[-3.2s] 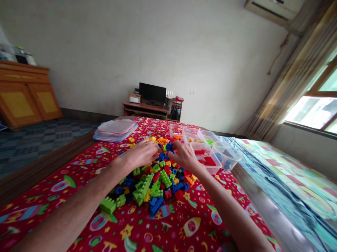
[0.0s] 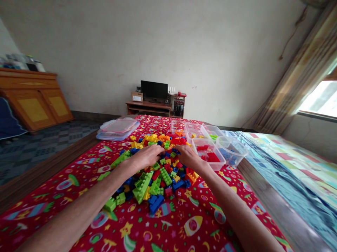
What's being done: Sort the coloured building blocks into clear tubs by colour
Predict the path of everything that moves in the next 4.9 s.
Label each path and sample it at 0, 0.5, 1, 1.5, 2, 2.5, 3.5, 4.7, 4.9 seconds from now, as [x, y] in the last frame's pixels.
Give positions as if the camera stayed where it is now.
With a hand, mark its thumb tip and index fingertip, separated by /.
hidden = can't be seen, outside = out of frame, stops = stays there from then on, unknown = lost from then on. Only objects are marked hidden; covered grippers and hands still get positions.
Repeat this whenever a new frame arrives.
blue building blocks: hidden [180, 145] [168, 149] [216, 129] hidden hidden hidden hidden hidden
left hand: [159, 156]/[164, 157] [156, 149]/[162, 147] [171, 147]/[168, 144] [162, 143]/[164, 143] [161, 154]/[166, 153] [160, 157]/[164, 156] [160, 154]/[163, 155] [168, 150]/[168, 138] [171, 149]/[169, 138]
right hand: [180, 155]/[173, 149] [179, 147]/[174, 144] [167, 153]/[164, 149] [214, 131]/[212, 129] [226, 135]/[224, 132] [178, 153]/[170, 149] [178, 153]/[172, 154] [173, 153]/[170, 143] [167, 156]/[165, 151]

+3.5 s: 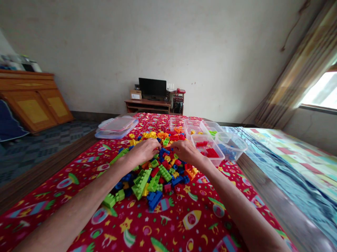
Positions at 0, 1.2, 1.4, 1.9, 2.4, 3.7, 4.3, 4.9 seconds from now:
red building blocks: hidden hidden hidden [180, 140] [180, 140] [173, 140] [180, 131] [180, 130]
left hand: [159, 151]/[161, 152] [166, 147]/[166, 135] [169, 146]/[167, 135] [165, 145]/[167, 143] [161, 149]/[164, 148] [155, 147]/[158, 147] [158, 143]/[163, 142] [169, 142]/[169, 142]
right hand: [176, 149]/[171, 151] [171, 150]/[169, 140] [165, 153]/[163, 148] [198, 138]/[196, 137] [203, 132]/[200, 130] [182, 140]/[176, 134] [182, 133]/[177, 133] [180, 129]/[178, 129]

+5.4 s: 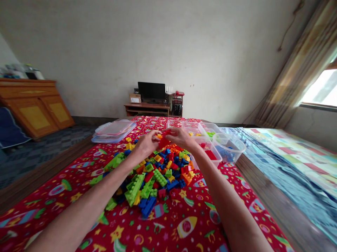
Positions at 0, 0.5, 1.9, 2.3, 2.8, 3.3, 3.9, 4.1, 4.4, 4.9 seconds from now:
red building blocks: [165, 139] [189, 129] [201, 147] hidden hidden hidden hidden hidden hidden hidden
orange building block: hidden hidden hidden hidden [170, 140] [170, 139] [174, 133] [178, 123] hidden hidden
left hand: [166, 142]/[162, 135] [164, 139]/[164, 136] [147, 140]/[151, 140] [145, 144]/[150, 144] [146, 145]/[150, 145] [143, 146]/[149, 144] [141, 149]/[151, 145] [142, 149]/[150, 145] [142, 148]/[150, 145] [143, 146]/[150, 137]
right hand: [166, 136]/[162, 136] [190, 128]/[186, 125] [176, 144]/[173, 146] [175, 134]/[174, 133] [167, 145]/[167, 143] [167, 142]/[168, 137] [176, 133]/[174, 130] [180, 123]/[179, 120] [179, 121]/[178, 118] [169, 129]/[165, 127]

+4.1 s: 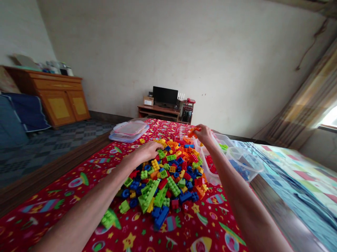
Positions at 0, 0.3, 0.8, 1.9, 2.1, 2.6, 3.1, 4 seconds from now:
yellow building blocks: [155, 165] [155, 165] [155, 165] [156, 164] [161, 156] [167, 148] [170, 146] [185, 142]
left hand: [156, 152]/[164, 150] [156, 151]/[163, 150] [157, 150]/[163, 141] [159, 140]/[161, 137] [160, 139]/[163, 138] [168, 139]/[171, 138] [167, 137]/[172, 139] [164, 142]/[164, 149]
right hand: [196, 132]/[194, 129] [194, 129]/[192, 126] [187, 136]/[182, 134] [156, 170]/[153, 163] [163, 160]/[160, 151] [171, 151]/[163, 141] [171, 151]/[166, 144] [186, 146]/[183, 140]

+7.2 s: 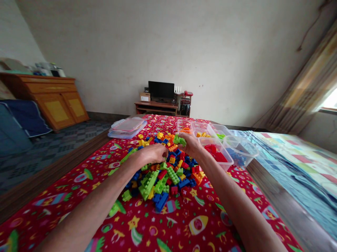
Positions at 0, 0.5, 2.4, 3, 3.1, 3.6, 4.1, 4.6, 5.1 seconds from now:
left hand: [163, 160]/[165, 161] [166, 144]/[167, 139] unknown
right hand: [177, 134]/[177, 133] [178, 135]/[178, 136] [205, 125]/[201, 123] [179, 147]/[173, 146] [179, 147]/[174, 148] [180, 146]/[176, 148] [181, 146]/[177, 148] [175, 153]/[167, 146] [177, 149]/[174, 141]

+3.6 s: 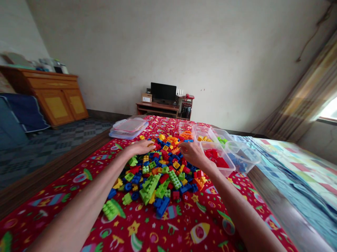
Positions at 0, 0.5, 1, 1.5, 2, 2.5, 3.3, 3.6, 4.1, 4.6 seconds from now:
green building blocks: hidden hidden hidden hidden hidden [178, 144] [180, 141] [178, 141] [196, 138] [221, 139]
left hand: [157, 147]/[154, 147] [173, 145]/[174, 146] [168, 156]/[170, 153] [166, 157]/[170, 153] [171, 146]/[172, 140] [174, 149]/[176, 144] [173, 145]/[168, 145] [176, 144]/[171, 142] [172, 140]/[172, 140] [168, 138]/[169, 140]
right hand: [183, 150]/[178, 152] [183, 149]/[179, 151] [177, 157]/[170, 149] [179, 152]/[177, 144] [169, 153]/[166, 145] [176, 148]/[175, 141] [180, 143]/[177, 141] [176, 143]/[175, 138] [196, 141]/[191, 135] [224, 130]/[224, 127]

